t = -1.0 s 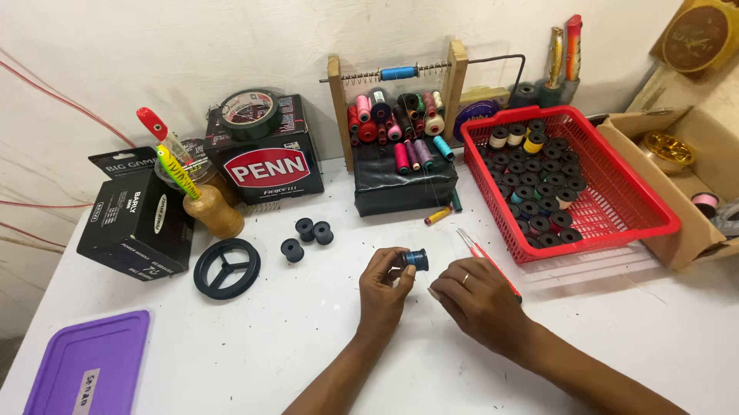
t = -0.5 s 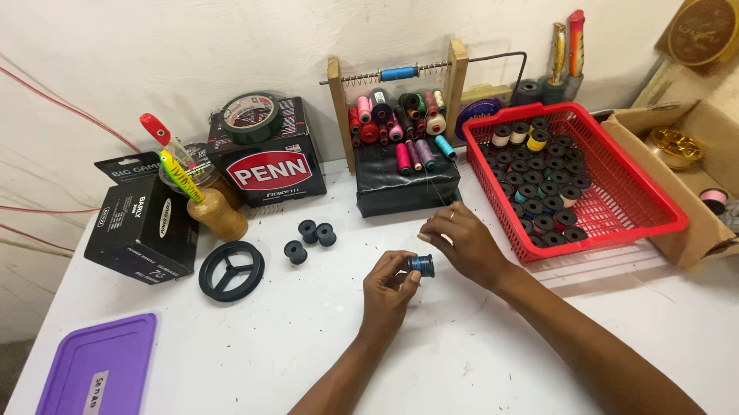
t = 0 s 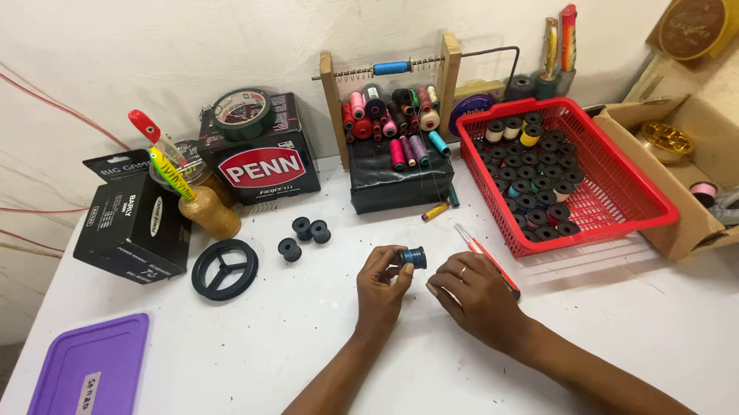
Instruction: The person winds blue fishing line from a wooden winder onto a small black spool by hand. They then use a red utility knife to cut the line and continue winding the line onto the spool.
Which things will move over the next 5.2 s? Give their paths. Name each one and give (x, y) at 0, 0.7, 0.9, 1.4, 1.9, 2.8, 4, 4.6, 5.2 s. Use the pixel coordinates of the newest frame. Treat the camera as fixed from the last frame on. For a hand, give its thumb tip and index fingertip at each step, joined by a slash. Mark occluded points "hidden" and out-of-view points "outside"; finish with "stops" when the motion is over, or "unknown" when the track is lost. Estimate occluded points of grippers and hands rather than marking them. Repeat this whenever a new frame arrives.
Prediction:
right hand: (433, 286)/(432, 286) (421, 230)/(419, 227) (423, 259)/(420, 255) (439, 278)/(440, 277) (414, 223)/(418, 221) (427, 238)/(429, 236) (422, 229)/(422, 224) (419, 283)/(421, 283) (420, 221)/(420, 218)

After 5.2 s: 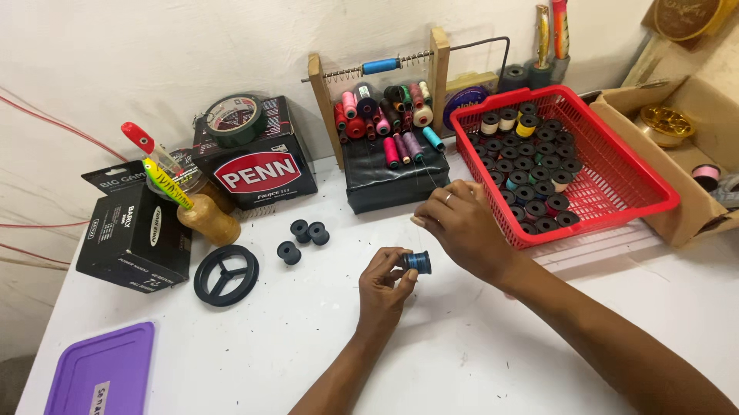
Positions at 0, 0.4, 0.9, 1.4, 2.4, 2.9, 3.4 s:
right hand: (416, 218)/(417, 215) (421, 258)/(419, 256) (434, 266)/(436, 266) (413, 242)/(414, 243) (415, 238)/(413, 238) (439, 287)/(438, 284) (417, 216)/(416, 214)

